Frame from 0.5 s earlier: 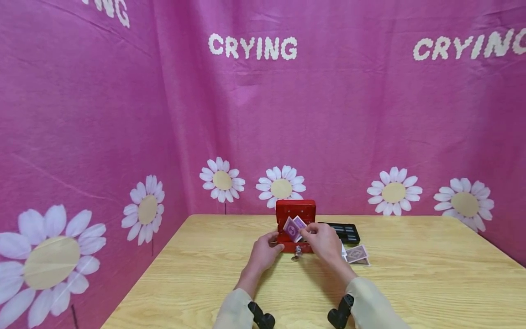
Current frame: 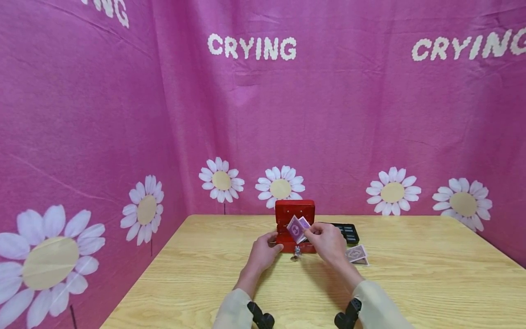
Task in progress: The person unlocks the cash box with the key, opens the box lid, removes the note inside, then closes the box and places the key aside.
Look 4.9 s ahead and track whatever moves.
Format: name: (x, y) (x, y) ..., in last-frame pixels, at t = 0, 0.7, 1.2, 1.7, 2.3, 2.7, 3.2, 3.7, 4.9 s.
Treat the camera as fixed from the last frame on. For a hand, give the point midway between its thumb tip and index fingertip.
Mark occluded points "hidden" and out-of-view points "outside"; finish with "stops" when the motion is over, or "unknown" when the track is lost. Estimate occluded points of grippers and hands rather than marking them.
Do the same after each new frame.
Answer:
folded purple banknote: (298, 228) (308, 237) (313, 243) (318, 248) (327, 255) (332, 261) (333, 267) stops
right hand: (307, 231) (319, 236) (324, 241) (327, 245) (334, 249) (338, 254) (343, 258) (347, 260) (330, 242)

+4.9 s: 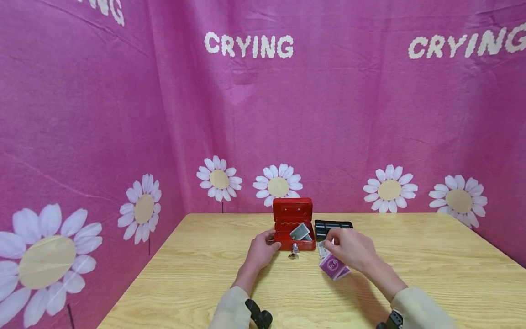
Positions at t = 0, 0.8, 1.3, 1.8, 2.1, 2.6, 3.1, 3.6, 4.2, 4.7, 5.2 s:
right hand: (327, 240) (313, 228) (311, 228) (310, 228) (308, 228) (308, 228) (307, 229) (308, 231) (307, 230) (305, 225) (307, 225)

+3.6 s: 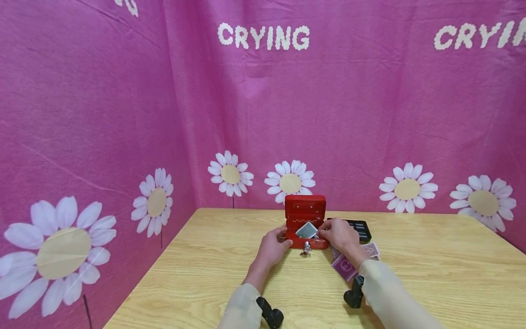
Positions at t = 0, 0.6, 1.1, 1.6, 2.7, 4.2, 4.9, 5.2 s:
folded grey-green banknote: (307, 230) (306, 230) (307, 225) (309, 224) (319, 224) (347, 237) (365, 249) (371, 255)
right hand: (320, 229) (320, 229) (318, 224) (320, 224) (332, 226) (361, 239) (377, 247) (383, 253)

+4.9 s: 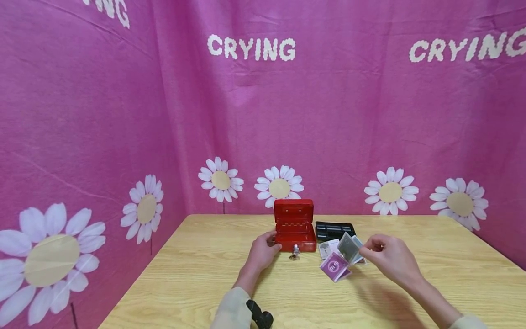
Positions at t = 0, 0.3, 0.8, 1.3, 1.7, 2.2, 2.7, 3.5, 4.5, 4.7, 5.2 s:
folded grey-green banknote: (350, 249) (356, 254) (366, 262) (367, 267) (369, 270) (366, 273) stops
right hand: (362, 247) (367, 252) (373, 259) (374, 264) (377, 263) (374, 256) (362, 245) (349, 230) (345, 227) stops

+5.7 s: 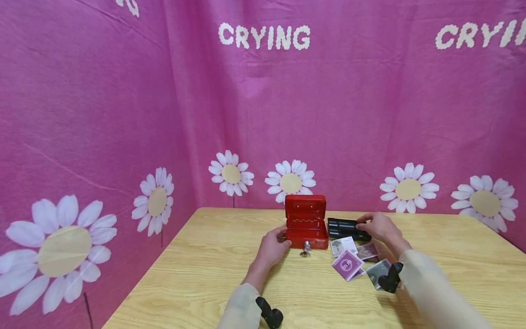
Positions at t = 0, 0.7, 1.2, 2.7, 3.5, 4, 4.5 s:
black plastic coin tray: (348, 229) (348, 229) (351, 220) (327, 226) (307, 227) stops
right hand: (357, 222) (359, 226) (363, 218) (340, 222) (320, 222) (320, 224) (320, 226)

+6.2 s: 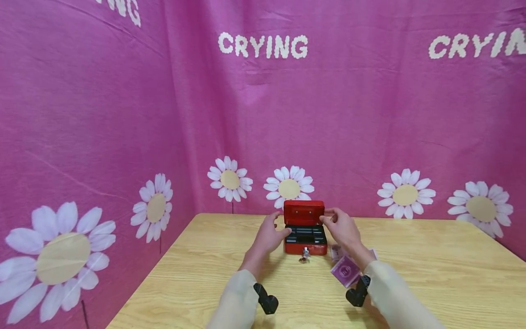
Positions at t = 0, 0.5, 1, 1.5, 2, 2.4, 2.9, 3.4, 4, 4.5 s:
left hand: (287, 217) (291, 209) (296, 210) (293, 213) (292, 218) (291, 224) (292, 232) (292, 235) stops
right hand: (323, 212) (324, 207) (323, 208) (323, 210) (323, 214) (323, 220) (325, 229) (326, 233) stops

